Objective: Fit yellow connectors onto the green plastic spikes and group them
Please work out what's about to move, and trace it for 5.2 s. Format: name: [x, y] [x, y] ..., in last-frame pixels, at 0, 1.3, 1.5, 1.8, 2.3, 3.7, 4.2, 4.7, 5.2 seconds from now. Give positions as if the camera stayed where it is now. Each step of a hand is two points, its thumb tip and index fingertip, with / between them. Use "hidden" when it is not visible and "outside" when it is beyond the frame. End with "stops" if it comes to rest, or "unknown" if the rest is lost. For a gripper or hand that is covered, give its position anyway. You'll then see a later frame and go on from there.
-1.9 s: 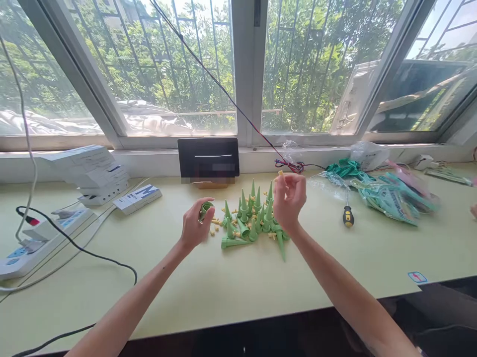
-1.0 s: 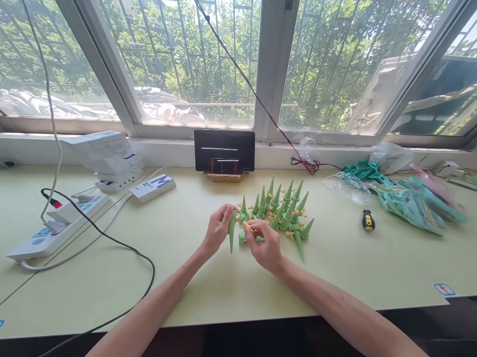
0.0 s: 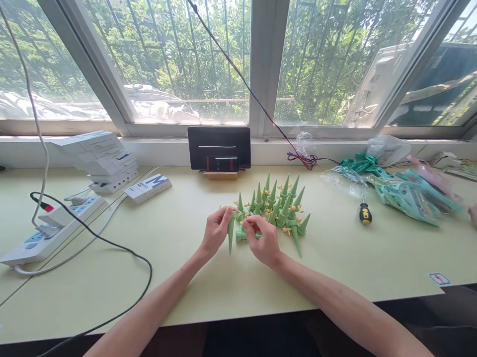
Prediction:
right hand: [246, 223]/[243, 227] [243, 225]/[234, 217] [241, 227]/[232, 219] [239, 227]/[234, 221] [244, 222]/[247, 223] [239, 227]/[241, 232] [239, 227]/[240, 232] [241, 226]/[235, 218] [240, 227]/[235, 223]

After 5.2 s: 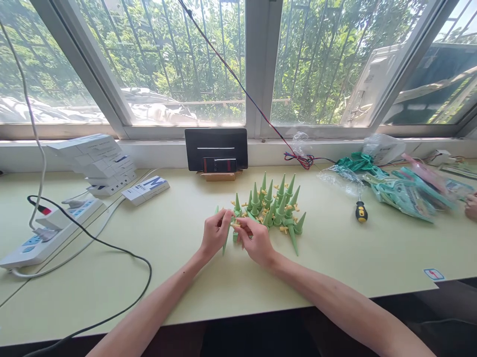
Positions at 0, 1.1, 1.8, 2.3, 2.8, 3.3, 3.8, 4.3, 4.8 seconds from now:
green plastic spike: [224, 234] [225, 235] [238, 220] [238, 218] [237, 219] [237, 219] [240, 216] stops
yellow plastic connector: [236, 225] hidden [245, 220] hidden hidden hidden hidden hidden hidden
left hand: [230, 211]/[234, 221] [231, 216]/[236, 223] [244, 223]/[240, 206] [242, 222]/[242, 207] [241, 222]/[243, 205] stops
right hand: [237, 227]/[233, 223] [239, 225]/[243, 244] [251, 216]/[250, 232] [248, 218]/[247, 235] [247, 219]/[249, 234] stops

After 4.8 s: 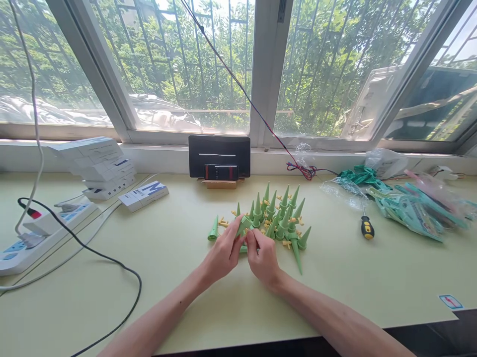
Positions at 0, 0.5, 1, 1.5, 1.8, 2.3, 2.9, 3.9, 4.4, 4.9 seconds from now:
green plastic spike: [243, 226] [243, 227] [244, 228] [244, 229] [244, 229] [240, 229] [236, 230] [235, 233] stops
left hand: [240, 237]/[244, 214] [241, 237]/[245, 215] [243, 238]/[245, 216] [244, 239]/[245, 217] [245, 239]/[246, 217] [245, 241]/[246, 221] [239, 240]/[243, 219] [241, 244]/[243, 224] stops
right hand: [250, 233]/[253, 249] [250, 232]/[251, 248] [248, 229]/[252, 246] [251, 235]/[252, 250] [251, 234]/[253, 249] [248, 235]/[249, 249] [243, 236]/[238, 243] [246, 236]/[247, 248] stops

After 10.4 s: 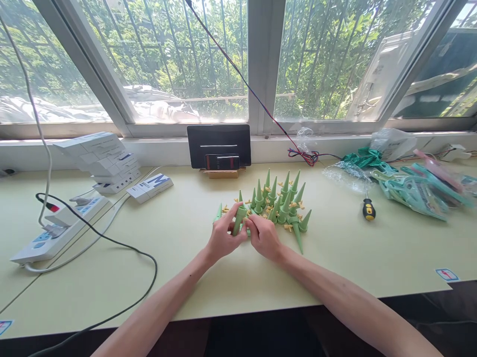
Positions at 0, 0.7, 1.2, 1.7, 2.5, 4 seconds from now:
green plastic spike: [238, 220] [238, 234] [234, 232] [231, 230] [219, 231] [222, 245]
yellow plastic connector: [246, 218] [246, 221] [243, 221] [238, 217] [227, 221] [230, 236]
left hand: [242, 227]/[244, 203] [242, 217]/[247, 206] [239, 213]/[246, 206] [235, 212]/[240, 206] [224, 221]/[224, 216] [229, 219]/[227, 222]
right hand: [248, 221]/[251, 233] [249, 219]/[250, 232] [250, 221]/[244, 233] [247, 225]/[237, 230] [237, 231]/[246, 243] [235, 234]/[249, 244]

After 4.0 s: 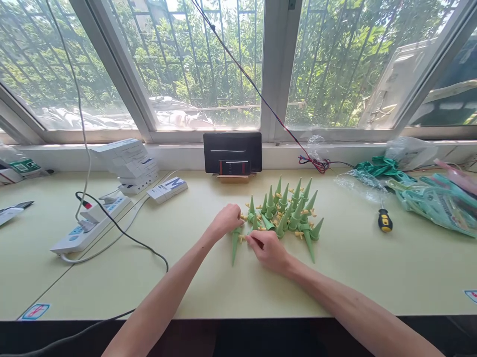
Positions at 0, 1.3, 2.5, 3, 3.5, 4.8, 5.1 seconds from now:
green plastic spike: [235, 245] [235, 245] [235, 245] [235, 245] [235, 245] [231, 234] [231, 233]
yellow plastic connector: [242, 238] [242, 238] [242, 238] [242, 238] [242, 238] [239, 228] [239, 227]
yellow plastic connector: [242, 217] [245, 220] [248, 228] [249, 223] stops
left hand: [240, 223]/[238, 225] [244, 220]/[243, 224] [245, 225]/[246, 231] [241, 221]/[244, 227] [238, 224]/[239, 227] [239, 218]/[237, 224] [237, 215]/[235, 222]
right hand: [247, 237]/[260, 247] [250, 235]/[255, 247] [249, 233]/[249, 230] [252, 230]/[251, 228] stops

